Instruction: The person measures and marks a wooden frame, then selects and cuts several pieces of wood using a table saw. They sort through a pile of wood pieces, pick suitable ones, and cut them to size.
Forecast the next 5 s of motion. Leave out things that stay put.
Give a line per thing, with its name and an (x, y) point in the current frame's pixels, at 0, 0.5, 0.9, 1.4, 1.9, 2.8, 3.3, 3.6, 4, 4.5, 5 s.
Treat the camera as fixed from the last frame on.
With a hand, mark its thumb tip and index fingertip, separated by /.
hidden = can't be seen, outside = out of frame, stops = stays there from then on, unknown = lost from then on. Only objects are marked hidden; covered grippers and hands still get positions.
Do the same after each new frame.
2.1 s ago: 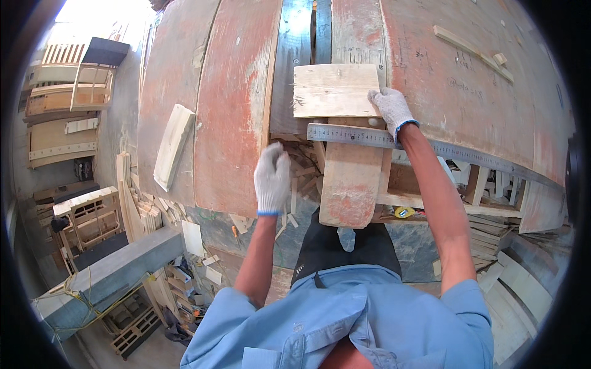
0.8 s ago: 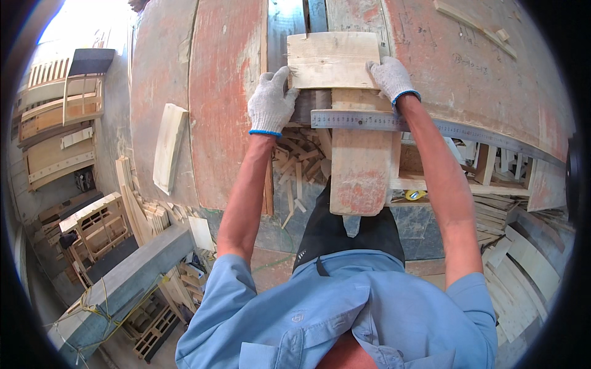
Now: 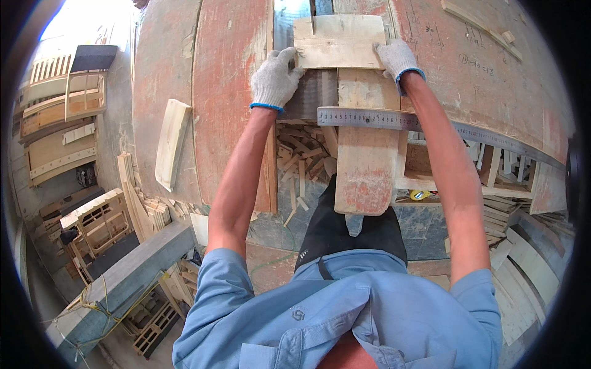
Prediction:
wide pale wooden block: (340, 42) (339, 28) (338, 22) (339, 17) (344, 12) (360, 65) (326, 73) (328, 70) (326, 59) (326, 41) (325, 24)
left hand: (301, 69)/(293, 51) (301, 53)/(293, 37) (301, 48)/(293, 32) (301, 41)/(294, 26) (299, 36)/(292, 20) (268, 45)/(272, 53) (294, 94)/(299, 106) (298, 90)/(297, 107) (299, 79)/(293, 97) (298, 58)/(292, 77) (299, 39)/(292, 56)
right hand: (372, 43)/(381, 51) (370, 29)/(377, 36) (370, 25)/(379, 34) (369, 19)/(377, 27) (368, 13)/(378, 17) (389, 68)/(385, 77) (352, 74)/(358, 86) (351, 72)/(360, 82) (349, 62)/(361, 69) (346, 43)/(360, 49) (340, 25)/(356, 26)

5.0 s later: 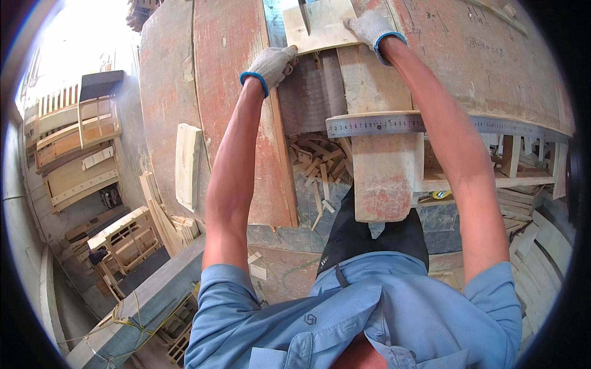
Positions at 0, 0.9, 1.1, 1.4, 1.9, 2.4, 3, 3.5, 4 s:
wide pale wooden block: (321, 25) (326, 9) (339, 25) (354, 55) (321, 80) (316, 71) (313, 46) (310, 28) (308, 16)
left hand: (297, 46)/(293, 64) (293, 30)/(289, 45) (279, 36)/(275, 48) (220, 10)/(234, 21) (298, 100)/(300, 112) (296, 94)/(296, 103) (296, 66)/(292, 78) (293, 46)/(287, 57) (291, 34)/(284, 44)
right hand: (338, 23)/(355, 22) (336, 6)/(352, 6) (347, 23)/(357, 33) (366, 54)/(370, 66) (338, 82)/(346, 92) (333, 76)/(346, 89) (330, 47)/(343, 56) (325, 28)/(338, 36) (320, 17)/(332, 19)

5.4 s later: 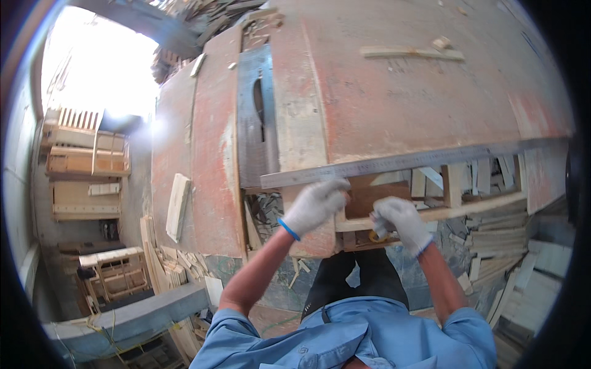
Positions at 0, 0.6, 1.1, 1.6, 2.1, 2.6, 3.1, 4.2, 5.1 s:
thick knotted plank: hidden hidden hidden (523, 170) (523, 170) (523, 170) (523, 170) (521, 167) (509, 164)
long wide pale plank: hidden hidden hidden (520, 180) (520, 180) (520, 180) (520, 180) (514, 174) (507, 166)
left hand: (342, 194)/(346, 188) (395, 272)/(394, 267) (477, 229)/(480, 217) (498, 187)/(491, 173) (494, 182)/(485, 166) (482, 167)/(475, 148) (491, 170)/(482, 154) (489, 179)/(476, 171) (496, 179)/(485, 172)
right hand: (382, 205)/(376, 210) (408, 298)/(402, 299) (452, 283)/(446, 285) (489, 252)/(486, 255) (484, 223)/(482, 225) (493, 217)/(491, 220) (491, 218)/(490, 221) (507, 175)/(503, 173) (487, 186)/(491, 179)

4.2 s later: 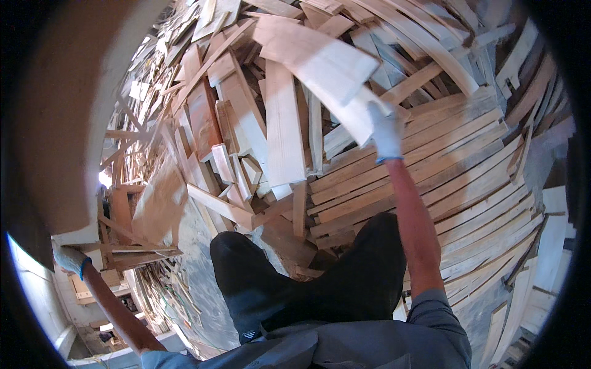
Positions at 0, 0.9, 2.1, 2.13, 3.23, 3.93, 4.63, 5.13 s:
thick knotted plank: (319, 57) (256, 97) (254, 103) (257, 100) (267, 104) stops
long wide pale plank: (328, 95) (290, 96) (310, 80) (310, 80) (310, 80) (310, 80) (315, 103) (302, 106)
flat pale plank: (284, 125) (284, 125) (284, 125) (284, 125) (284, 125) (284, 125) (284, 125) (294, 158)
short flat wooden board: hidden hidden hidden hidden (290, 64) (323, 109) (367, 103) (367, 103)
left hand: (52, 237)/(59, 232) (52, 235)/(59, 230) (60, 234)/(63, 228) (60, 234)/(63, 227) (54, 246)/(54, 237) (56, 235)/(59, 228) (59, 223)/(58, 218) (60, 221)/(58, 224)
right hand: (370, 103)/(369, 107) (307, 164)/(310, 145) (288, 100)/(299, 103) (287, 100)/(300, 103) (307, 71)/(314, 76) (377, 128)/(372, 130) (349, 156)/(344, 164) (314, 157)/(311, 161)

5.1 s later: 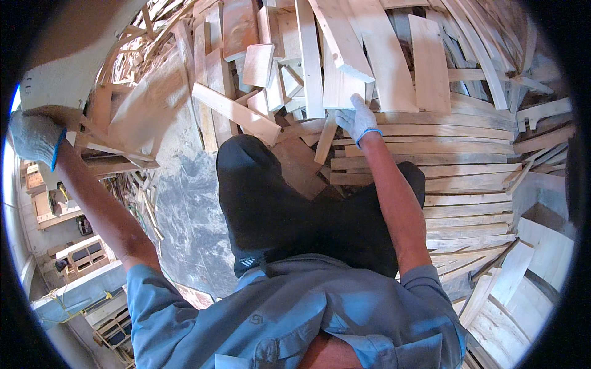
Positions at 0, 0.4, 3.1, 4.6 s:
thick knotted plank: (342, 33) (356, 15) (329, 29) (362, 28)
flat pale plank: (342, 85) (394, 61) (385, 93) (399, 93)
narrow pale wooden slat: (235, 113) (235, 113) (235, 93) (238, 96)
right hand: (356, 93)/(346, 96) (423, 74)/(413, 79) (278, 122)/(278, 131) (406, 95)/(398, 96)

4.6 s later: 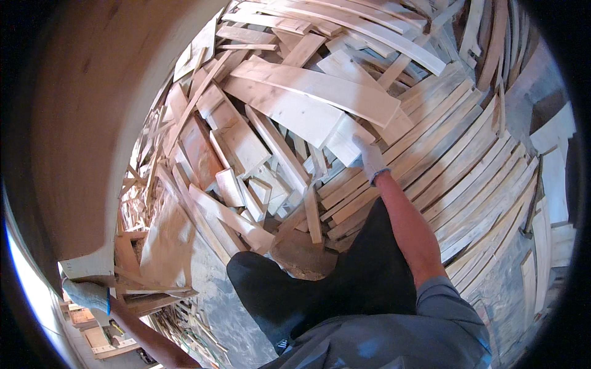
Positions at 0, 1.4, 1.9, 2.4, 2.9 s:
short board with dark crack: hidden (334, 49) (334, 48) (331, 42) (321, 89)
left hand: (64, 280)/(66, 265) (46, 282)/(51, 277) (46, 295)/(52, 290) (46, 283)/(54, 280) (54, 275)/(62, 270)
right hand: (355, 136)/(352, 141) (355, 49)/(351, 52) (353, 35)/(351, 39) (317, 41)/(316, 48) (309, 124)/(311, 140)

